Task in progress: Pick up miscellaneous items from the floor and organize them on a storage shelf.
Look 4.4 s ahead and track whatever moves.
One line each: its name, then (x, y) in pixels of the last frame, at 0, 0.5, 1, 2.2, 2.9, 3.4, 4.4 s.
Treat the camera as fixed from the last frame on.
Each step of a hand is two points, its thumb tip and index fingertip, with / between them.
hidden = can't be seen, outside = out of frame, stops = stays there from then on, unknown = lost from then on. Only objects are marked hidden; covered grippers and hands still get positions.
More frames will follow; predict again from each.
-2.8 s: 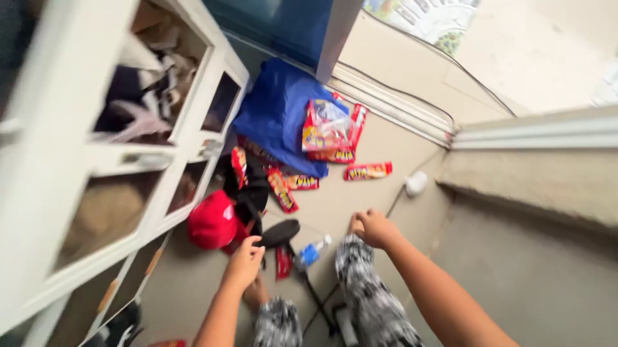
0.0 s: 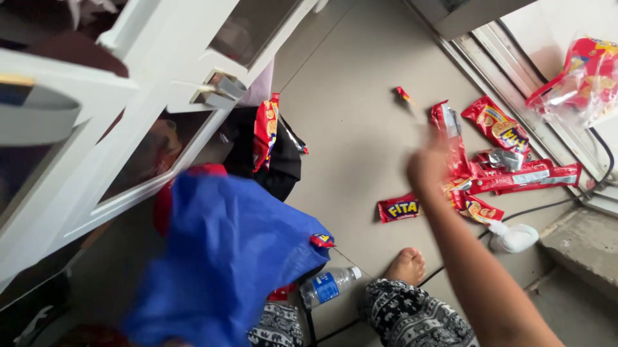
blue fabric bag: hidden hidden (305, 304) (285, 302) (262, 316) (247, 288) (342, 343)
soft black cap: (270, 154) (270, 154) (270, 154) (270, 154) (270, 154) (270, 154) (313, 178)
pale pink pouch: (259, 89) (259, 89) (312, 75) (444, 123) stops
red Fita cracker wrapper: (266, 130) (315, 129) (289, 115) (478, 126) stops
crumpled silver foil wrapper: hidden hidden hidden hidden (218, 172) (526, 157) (526, 157)
right hand: (419, 155)/(425, 146) (347, 135)/(354, 109) (309, 106)/(310, 92) (415, 154)/(435, 141) (244, 169)/(239, 159) (367, 160)/(383, 135) (349, 183)/(350, 182)

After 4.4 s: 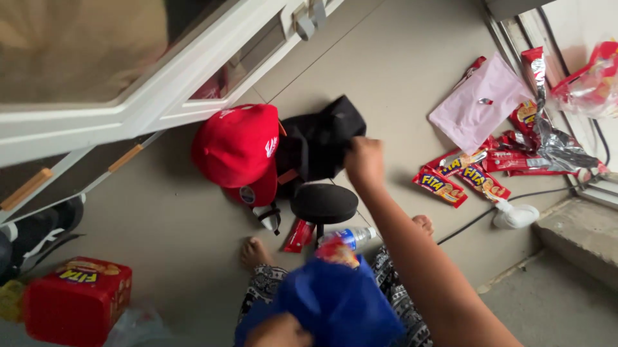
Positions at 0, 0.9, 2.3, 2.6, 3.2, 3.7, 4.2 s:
blue fabric bag: (333, 304) (299, 286) (296, 296) (299, 315) outside hidden hidden
red baseball cap: (238, 147) (251, 157) (271, 225) (243, 245) hidden hidden hidden
soft black cap: (328, 137) (259, 240) hidden hidden outside hidden hidden
black cap with orange brim: (290, 159) (290, 159) (317, 139) (417, 202) hidden hidden hidden
left hand: (305, 337)/(294, 331) (234, 263)/(237, 258) (251, 284)/(259, 251) (236, 270)/(250, 250) outside unknown
right hand: (354, 150)/(354, 149) (265, 161)/(288, 154) (349, 166)/(347, 159) (418, 229)/(422, 216) unknown

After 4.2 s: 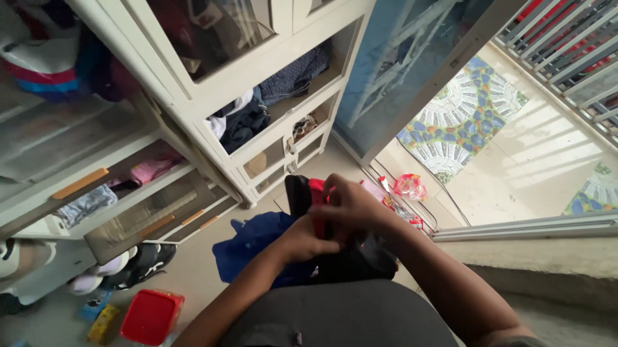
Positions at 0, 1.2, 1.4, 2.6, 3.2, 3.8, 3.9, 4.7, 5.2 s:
blue fabric bag: (256, 249) (267, 227) (267, 232) (267, 230) (272, 236) (276, 236) (287, 236) (302, 224) (304, 223)
red baseball cap: (318, 200) (335, 161) (355, 173) (333, 186) (343, 174) (317, 173) (314, 172) (322, 161) (354, 162)
soft black cap: (296, 193) (300, 167) (311, 184) (247, 176) (252, 182) (251, 193) (252, 192) (312, 181) (317, 171)
black cap with orange brim: (365, 255) (348, 231) (358, 245) (295, 189) (299, 190) (273, 185) (279, 183) (319, 166) (342, 157)
left hand: (337, 249)/(343, 234) (300, 169)/(312, 171) (338, 209)/(338, 214) (290, 185)/(300, 183) (286, 175)/(298, 185) (295, 172)/(309, 179) (294, 169)/(311, 173) (290, 156)/(314, 158) (294, 157)/(306, 159)
right hand: (316, 212)/(327, 192) (333, 185)/(340, 188) (351, 186)/(360, 191) (325, 194)/(334, 191) (330, 194)/(341, 195) (304, 226)/(301, 186) (313, 215)/(322, 174) (349, 208)/(352, 200) (363, 195)/(376, 185)

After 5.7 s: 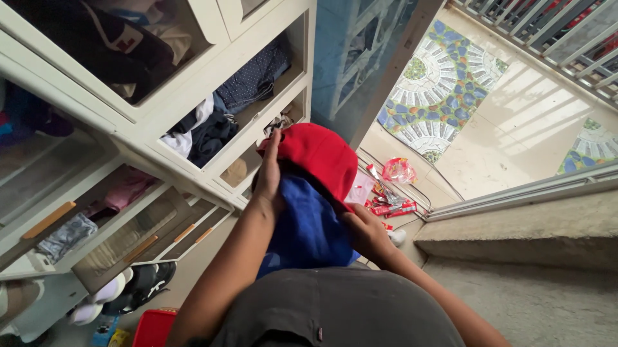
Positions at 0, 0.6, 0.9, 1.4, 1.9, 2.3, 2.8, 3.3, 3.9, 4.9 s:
blue fabric bag: (307, 227) (306, 226) (311, 223) (307, 231) (311, 227) (311, 240) (331, 239) (317, 241) (307, 235) (276, 243)
red baseball cap: (314, 162) (305, 127) (288, 132) (279, 144) (314, 149) (378, 125) (388, 125) (346, 129) (342, 134) (378, 85)
soft black cap: (320, 177) (329, 182) (327, 182) (323, 183) (320, 183) (347, 170) (344, 158) (367, 164) (351, 172) (312, 119)
black cap with orange brim: hidden hidden hidden hidden hidden (327, 115) (329, 102) hidden hidden hidden
left hand: (275, 129)/(308, 134) (262, 147)/(284, 135) (258, 142)/(284, 132) (252, 146)/(285, 133) (246, 130)/(277, 136) (247, 165)/(261, 157) (329, 201)/(337, 190) (342, 206)/(331, 193) (328, 200)/(316, 192) (269, 170)/(264, 154)
right hand: (347, 223)/(343, 216) (333, 170)/(370, 149) (327, 193)/(346, 162) (320, 205)/(322, 199) (351, 216)/(353, 203) (387, 190)/(394, 177) (388, 188)/(408, 180) (360, 163)/(362, 146) (360, 123)/(351, 114) (354, 174)/(344, 159)

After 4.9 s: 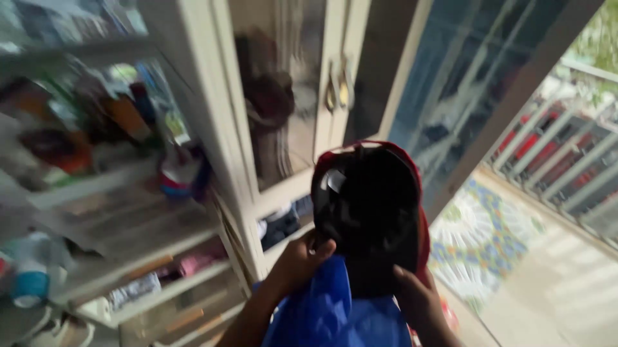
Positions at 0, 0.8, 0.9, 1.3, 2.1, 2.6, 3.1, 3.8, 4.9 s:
blue fabric bag: (328, 313) (285, 251) (308, 235) (308, 202) (287, 193) (280, 193) (285, 194) (276, 196) (267, 198)
red baseball cap: (415, 198) (455, 151) (470, 138) (500, 87) (329, 8) (326, 32) (334, 31) (361, 4) (314, 33)
soft black cap: (367, 217) (372, 172) (387, 148) (446, 36) (322, 46) (319, 67) (325, 70) (345, 39) (307, 64)
left hand: (334, 244)/(329, 237) (280, 177)/(299, 180) (286, 162)/(300, 170) (278, 111)/(288, 125) (273, 136)/(267, 146) (274, 138)/(265, 150) (275, 145)/(268, 156) (266, 146)/(260, 156) (268, 149)/(261, 156)
right hand: (399, 268)/(390, 257) (387, 243)/(418, 205) (390, 225)/(432, 187) (411, 126)/(482, 105) (336, 50)/(336, 43) (340, 66)/(339, 52) (346, 73)/(345, 60) (366, 61)/(372, 50) (320, 71)/(332, 51)

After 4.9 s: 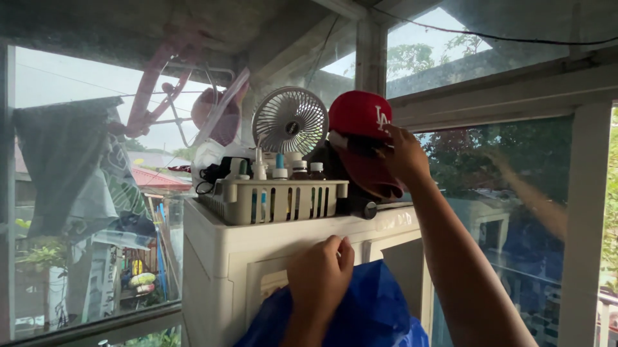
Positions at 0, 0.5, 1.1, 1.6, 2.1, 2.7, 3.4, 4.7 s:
blue fabric bag: (362, 308) (362, 321) (368, 306) outside outside outside outside outside
red baseball cap: (361, 117) (352, 127) hidden hidden hidden hidden hidden hidden
left hand: (347, 241)/(340, 252) (347, 249)/(340, 262) (360, 223)/(353, 242) outside outside outside outside outside
right hand: (377, 149)/(383, 126) (372, 161)/(390, 134) (417, 282)/(409, 212) outside outside outside outside outside

